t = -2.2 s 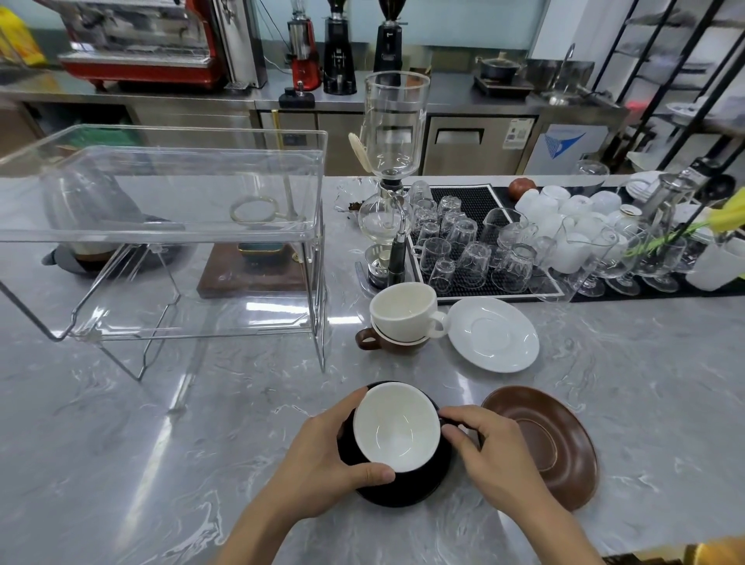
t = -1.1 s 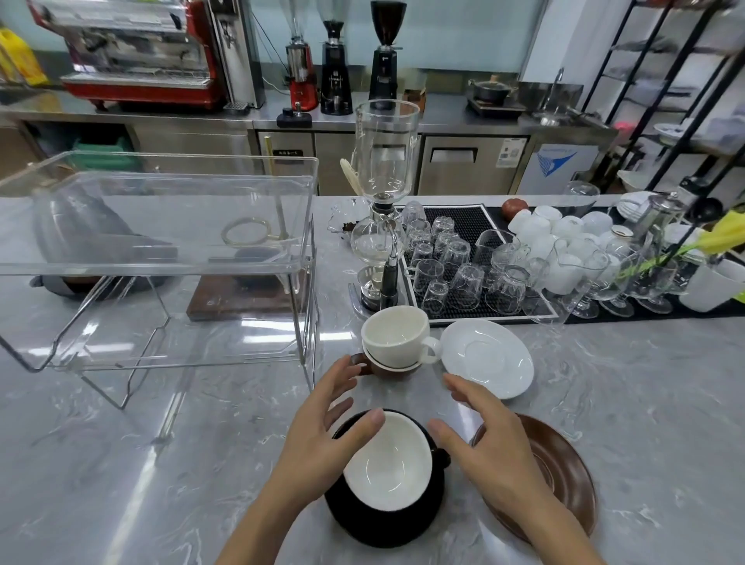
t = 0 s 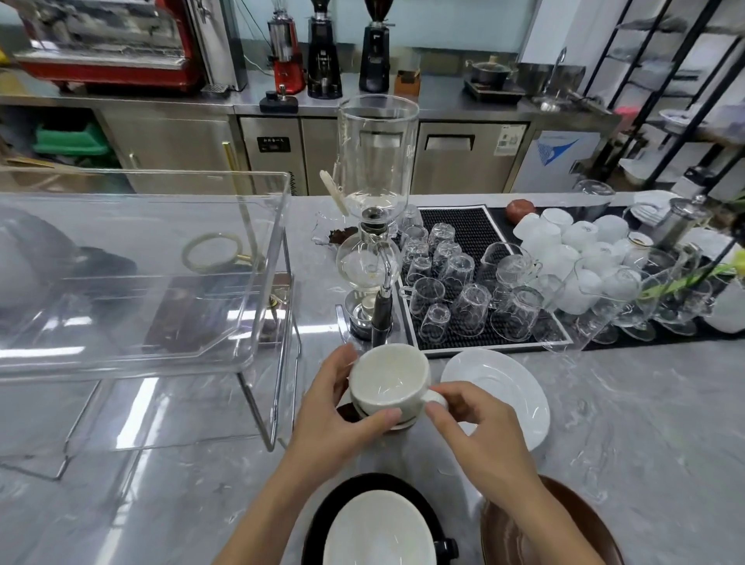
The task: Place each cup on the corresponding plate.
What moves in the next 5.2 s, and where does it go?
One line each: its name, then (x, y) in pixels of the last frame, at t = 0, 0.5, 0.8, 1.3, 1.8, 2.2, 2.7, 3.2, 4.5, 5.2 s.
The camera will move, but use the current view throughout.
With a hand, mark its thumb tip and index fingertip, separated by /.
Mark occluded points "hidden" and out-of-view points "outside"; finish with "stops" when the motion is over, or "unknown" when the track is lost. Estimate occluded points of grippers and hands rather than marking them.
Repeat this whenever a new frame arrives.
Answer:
white cup: (390, 381) (390, 380) (389, 380) (391, 377) (429, 397) (459, 409) (508, 371) (536, 347) (506, 378) (504, 382)
left hand: (401, 418)/(359, 346) (407, 415)/(369, 342) (407, 415)/(366, 341) (410, 424)/(363, 341) (431, 465)/(380, 359) (460, 473)/(403, 362) (515, 427)/(455, 339) (503, 357)/(504, 328) (469, 383)/(485, 367) (466, 387)/(474, 372)
right hand: (428, 408)/(426, 402) (425, 405)/(428, 413) (426, 406)/(428, 420) (447, 399)/(436, 415) (509, 443)/(487, 455) (557, 459)/(519, 465) (582, 404)/(572, 397) (594, 362)/(591, 355) (548, 387)/(554, 384) (548, 394)/(553, 386)

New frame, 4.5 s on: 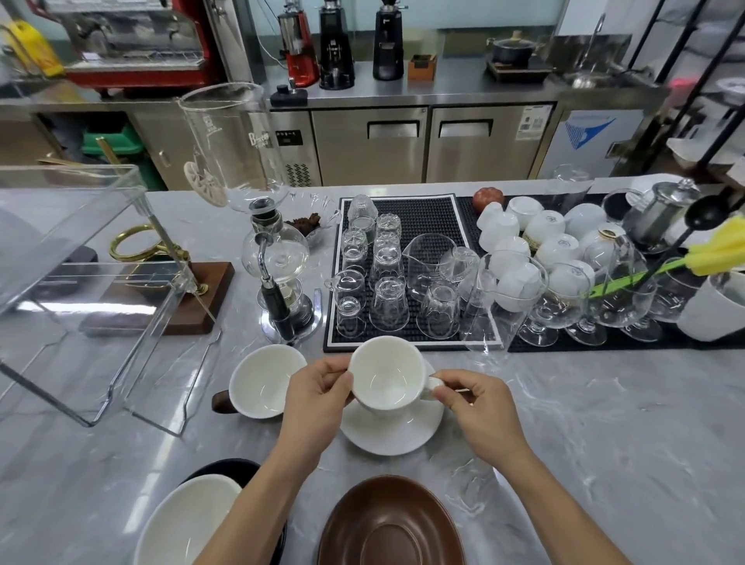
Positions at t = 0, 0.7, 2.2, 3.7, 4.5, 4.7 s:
left hand: (349, 378)/(363, 363) (348, 382)/(359, 368) (343, 412)/(313, 372) (227, 409)/(221, 366) (261, 424)/(251, 358) (257, 427)/(253, 358)
right hand: (432, 388)/(425, 384) (434, 395)/(428, 387) (395, 421)/(408, 366) (255, 418)/(297, 341) (248, 423)/(277, 347) (249, 427)/(285, 350)

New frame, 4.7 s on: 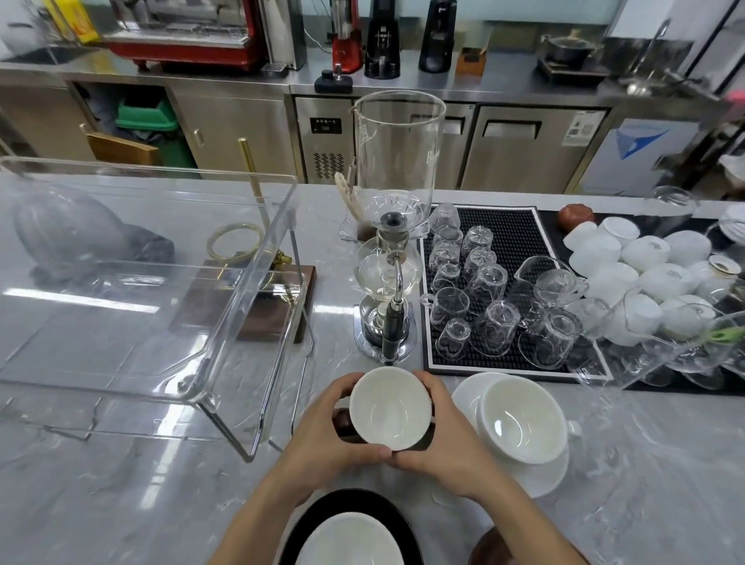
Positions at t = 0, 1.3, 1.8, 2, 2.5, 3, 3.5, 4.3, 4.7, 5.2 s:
brown cup with white inside: (390, 409) (433, 458) (512, 527) (547, 557) outside outside outside outside outside outside
left hand: (388, 461)/(375, 383) (422, 528)/(412, 416) outside/(471, 476) (504, 556)/(495, 493) (496, 544)/(534, 548) outside outside outside outside outside
right hand: (381, 460)/(406, 376) (427, 534)/(451, 421) outside/(534, 481) outside/(565, 503) outside/(605, 557) outside outside outside outside outside

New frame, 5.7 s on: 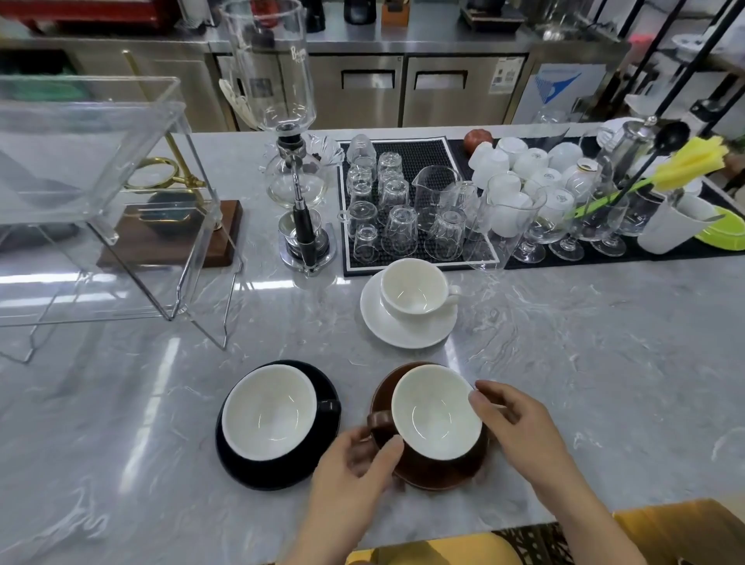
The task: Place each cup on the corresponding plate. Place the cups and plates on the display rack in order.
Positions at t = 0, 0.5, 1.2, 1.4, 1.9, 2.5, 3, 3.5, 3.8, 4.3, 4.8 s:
brown cup with white inside: (436, 412) (437, 413) (444, 366) (411, 370) (221, 419) outside outside outside outside (54, 60) (98, 84)
brown saucer: (430, 460) (439, 458) (440, 352) (397, 351) (106, 416) outside hidden outside outside (5, 111) (54, 125)
left hand: (408, 447)/(385, 431) (408, 434)/(390, 429) (416, 400)/(391, 383) (379, 418)/(353, 384) (133, 500)/(134, 421) outside outside outside outside outside outside
right hand: (471, 395)/(471, 380) (465, 403)/(464, 403) (478, 353)/(474, 330) (454, 359)/(444, 325) (259, 419)/(278, 342) outside outside outside outside (10, 3)/(90, 38) (91, 50)/(121, 66)

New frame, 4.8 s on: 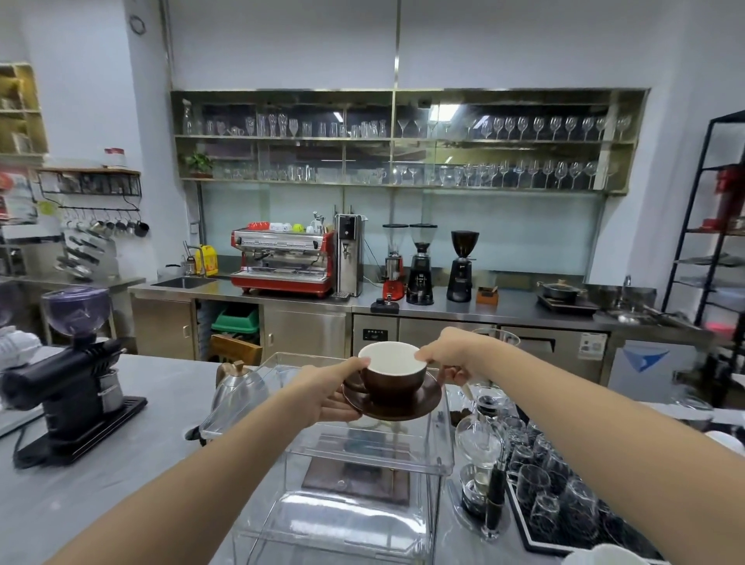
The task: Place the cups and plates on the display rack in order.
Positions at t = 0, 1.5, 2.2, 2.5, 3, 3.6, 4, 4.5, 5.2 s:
left hand: (372, 365)/(358, 392) (459, 350)/(436, 330) (612, 499)/(581, 440) (609, 552)/(575, 501) outside outside outside outside outside
right hand: (424, 362)/(432, 369) (477, 346)/(483, 319) (616, 478)/(621, 423) (634, 539)/(633, 486) outside outside outside outside outside

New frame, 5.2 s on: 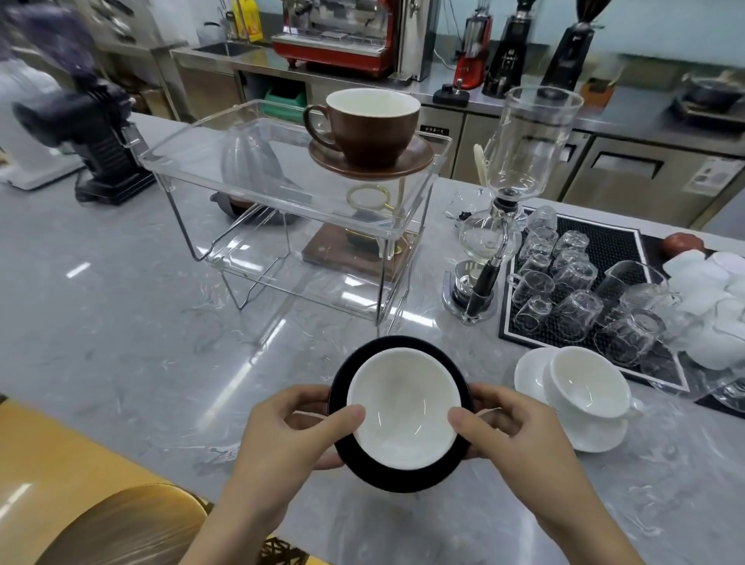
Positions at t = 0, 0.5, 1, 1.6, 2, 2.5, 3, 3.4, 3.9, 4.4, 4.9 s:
black cup with white inside: (404, 408) (375, 365) (262, 224) (158, 52) (192, 73) (215, 108) (224, 113) (223, 115) (227, 114) stops
black saucer: (402, 431) (367, 354) (213, 168) (129, 92) (163, 103) (188, 131) (200, 135) (200, 137) (199, 134) (215, 131) (215, 131)
left hand: (363, 424)/(346, 399) (320, 394)/(313, 344) (195, 271)/(199, 222) (108, 74)/(124, 98) (144, 67)/(140, 112) (173, 93)/(151, 137) (180, 97)/(159, 140) (183, 100)/(163, 143) (184, 96)/(167, 141) (156, 58)/(150, 116) (312, 26)/(297, 12)
right hand: (443, 417)/(452, 394) (438, 392)/(438, 340) (340, 254)/(344, 180) (213, 40)/(252, 66) (242, 71)/(258, 78) (267, 105)/(269, 103) (264, 124)/(274, 116) (267, 108)/(274, 105) (272, 93)/(273, 91) (282, 58)/(294, 71) (347, 14)/(360, 12)

